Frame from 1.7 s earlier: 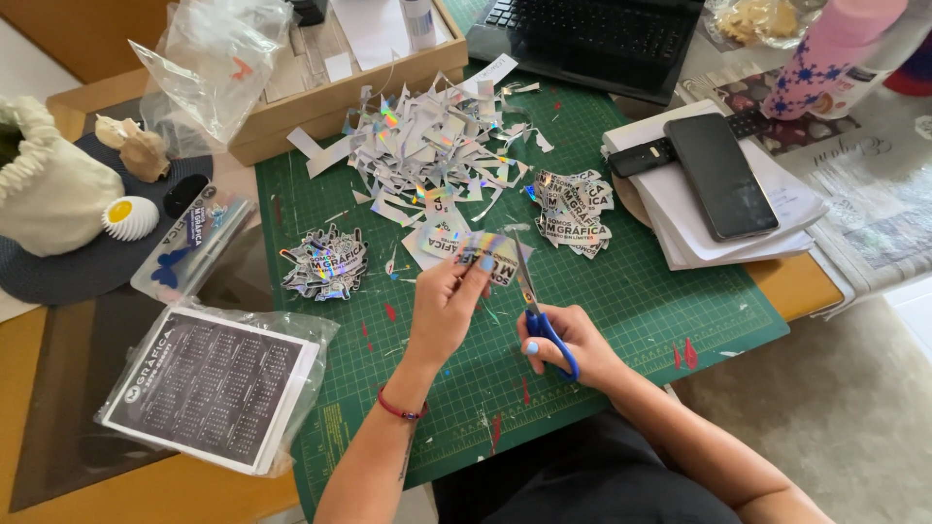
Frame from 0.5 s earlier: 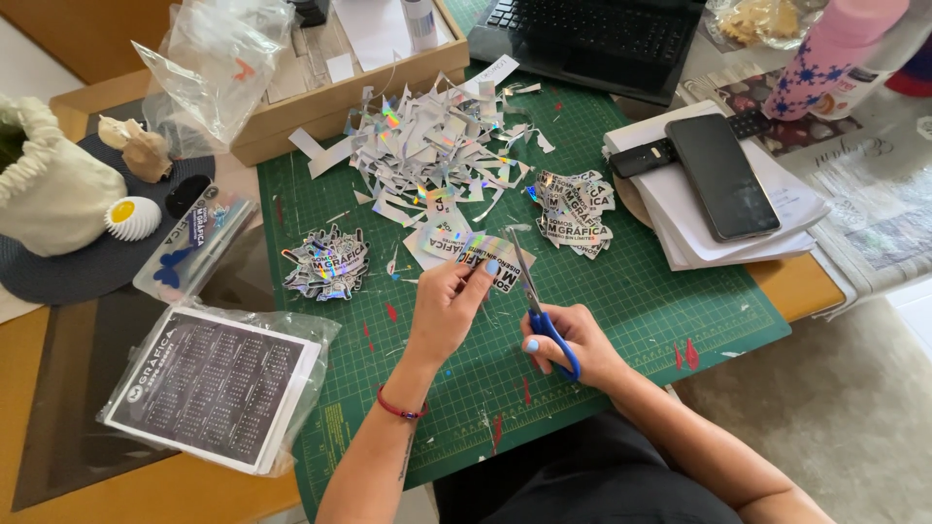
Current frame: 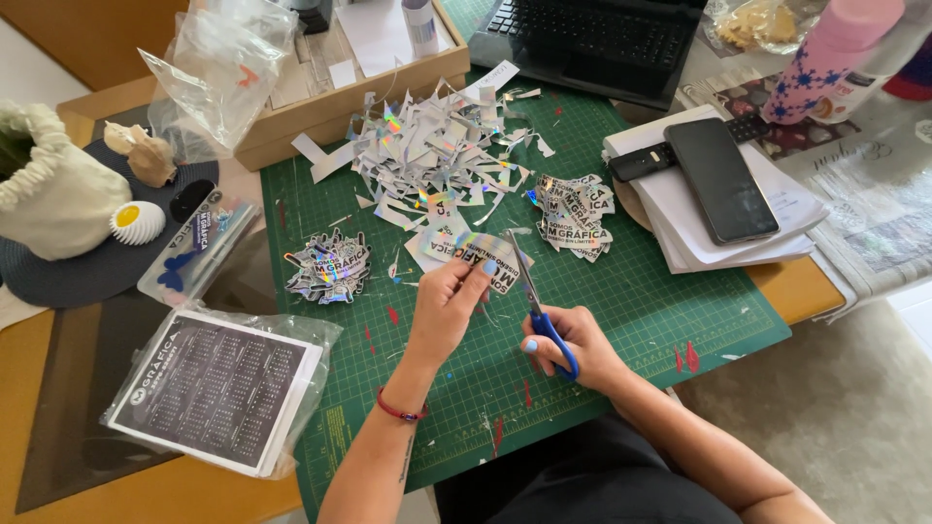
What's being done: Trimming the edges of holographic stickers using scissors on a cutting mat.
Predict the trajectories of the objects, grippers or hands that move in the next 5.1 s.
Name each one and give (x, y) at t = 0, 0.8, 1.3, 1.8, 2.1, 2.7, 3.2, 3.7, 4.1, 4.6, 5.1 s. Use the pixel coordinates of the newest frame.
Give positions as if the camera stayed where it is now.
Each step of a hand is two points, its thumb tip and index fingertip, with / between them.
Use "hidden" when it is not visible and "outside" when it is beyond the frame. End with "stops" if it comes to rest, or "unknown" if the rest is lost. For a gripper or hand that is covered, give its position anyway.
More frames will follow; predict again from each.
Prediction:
blue-handled scissors: (536, 310) (535, 309) (523, 323) (523, 325) (523, 325) (531, 317) (526, 319) (525, 317) (523, 322) (522, 326) (528, 320)
holographic sticker with black lettering: (494, 261) (486, 249) (490, 254) (502, 263) (502, 263) (510, 255) (511, 257) (517, 258) (519, 264) (521, 266) (519, 258)
left hand: (488, 266)/(486, 301) (485, 266)/(488, 274) (468, 256)/(474, 275) (482, 264)/(484, 286) (483, 264)/(483, 287) (489, 275)/(494, 288) (488, 267)/(487, 287) (490, 269)/(490, 289) (490, 269)/(485, 292) (489, 269)/(483, 292) (496, 276)/(492, 295)
right hand: (517, 340)/(527, 348) (516, 339)/(526, 347) (504, 361)/(516, 363) (509, 366)/(513, 361) (509, 365)/(513, 361) (515, 355)/(515, 355) (512, 361)/(510, 356) (512, 361)/(510, 355) (511, 367)/(515, 361) (509, 370)/(517, 366) (512, 360)/(515, 356)

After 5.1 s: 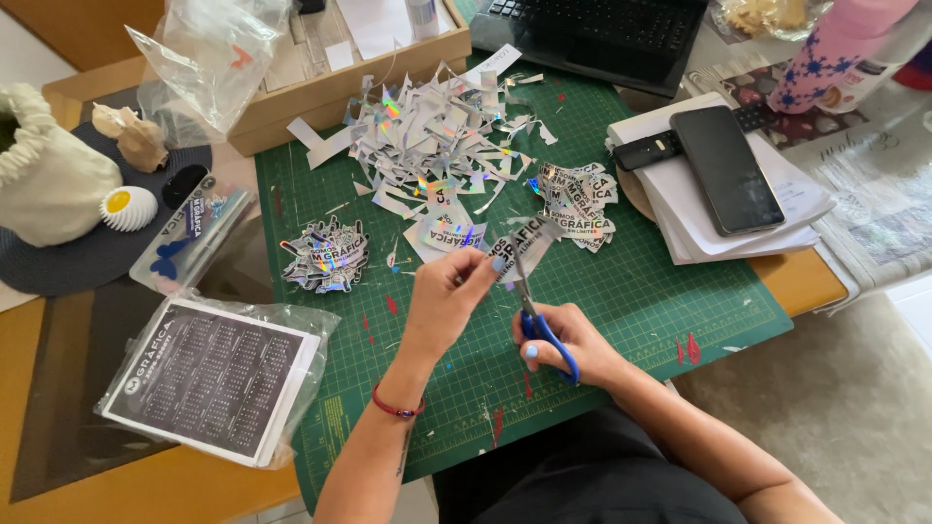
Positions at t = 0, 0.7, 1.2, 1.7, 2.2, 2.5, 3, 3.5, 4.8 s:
holographic sticker with black lettering: (521, 249) (515, 251) (512, 247) (496, 265) (503, 270) (502, 269) (517, 277) (520, 284) (487, 282)
left hand: (498, 266)/(493, 286) (514, 275)/(507, 303) (514, 272)/(511, 297) (480, 254)/(481, 275) (491, 257)/(492, 280) (489, 256)/(492, 279) (503, 264)/(502, 287) (507, 268)/(504, 289) (482, 268)/(490, 275)

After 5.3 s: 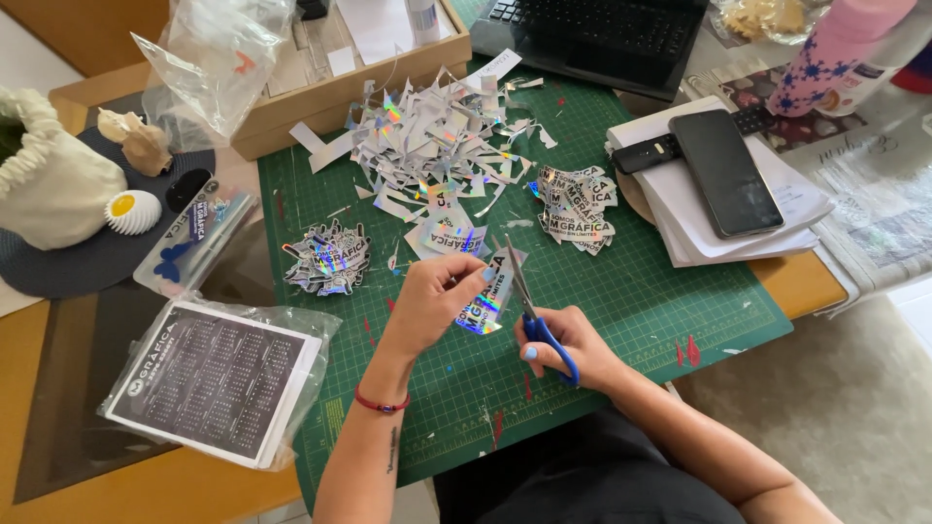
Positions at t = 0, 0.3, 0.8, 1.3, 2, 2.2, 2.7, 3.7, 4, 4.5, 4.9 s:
blue-handled scissors: (530, 313) (524, 322) (513, 335) (522, 321) (552, 311) (551, 310) (549, 308) stops
holographic sticker with black lettering: (489, 293) (474, 300) (455, 315) (481, 311) (532, 303) (531, 301) (530, 302) (515, 309) (518, 311) stops
left hand: (486, 279)/(492, 286) (471, 286)/(477, 294) (456, 304)/(459, 310) (478, 300)/(484, 307) (524, 290)/(520, 313) (525, 289)/(520, 313) (523, 288)/(518, 312) (510, 272)/(511, 283) (512, 270)/(514, 280) stops
right hand: (513, 351)/(519, 354) (510, 364)/(521, 363) (506, 384)/(521, 377) (513, 369)/(517, 365) (536, 346)/(532, 356) (534, 346)/(533, 353) (530, 347)/(536, 351) (521, 354)/(526, 352) stops

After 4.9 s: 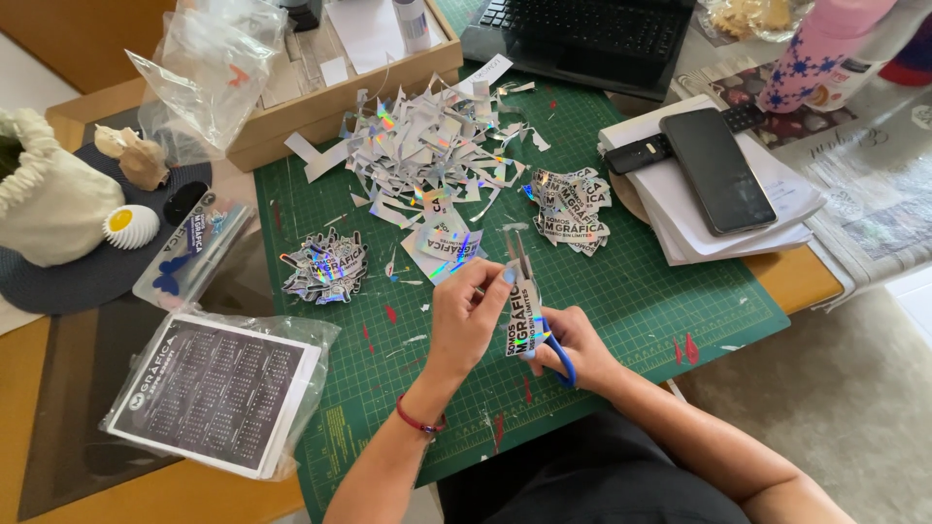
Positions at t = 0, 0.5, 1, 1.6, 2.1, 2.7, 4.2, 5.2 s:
holographic sticker with black lettering: (521, 313) (519, 315) (523, 314) (504, 314) (508, 310) (481, 262) (481, 277) (478, 264)
left hand: (510, 271)/(514, 288) (510, 274)/(513, 289) (512, 272)/(517, 288) (505, 279)/(507, 291) (503, 281)/(510, 296) (480, 267)/(486, 258) (509, 268)/(510, 291) (503, 265)/(502, 286)
right hand: (517, 353)/(527, 353) (517, 359)/(523, 356) (517, 349)/(527, 353) (511, 352)/(524, 356) (514, 345)/(523, 350) (520, 324)/(524, 334) (515, 343)/(517, 346) (513, 344)/(521, 348)

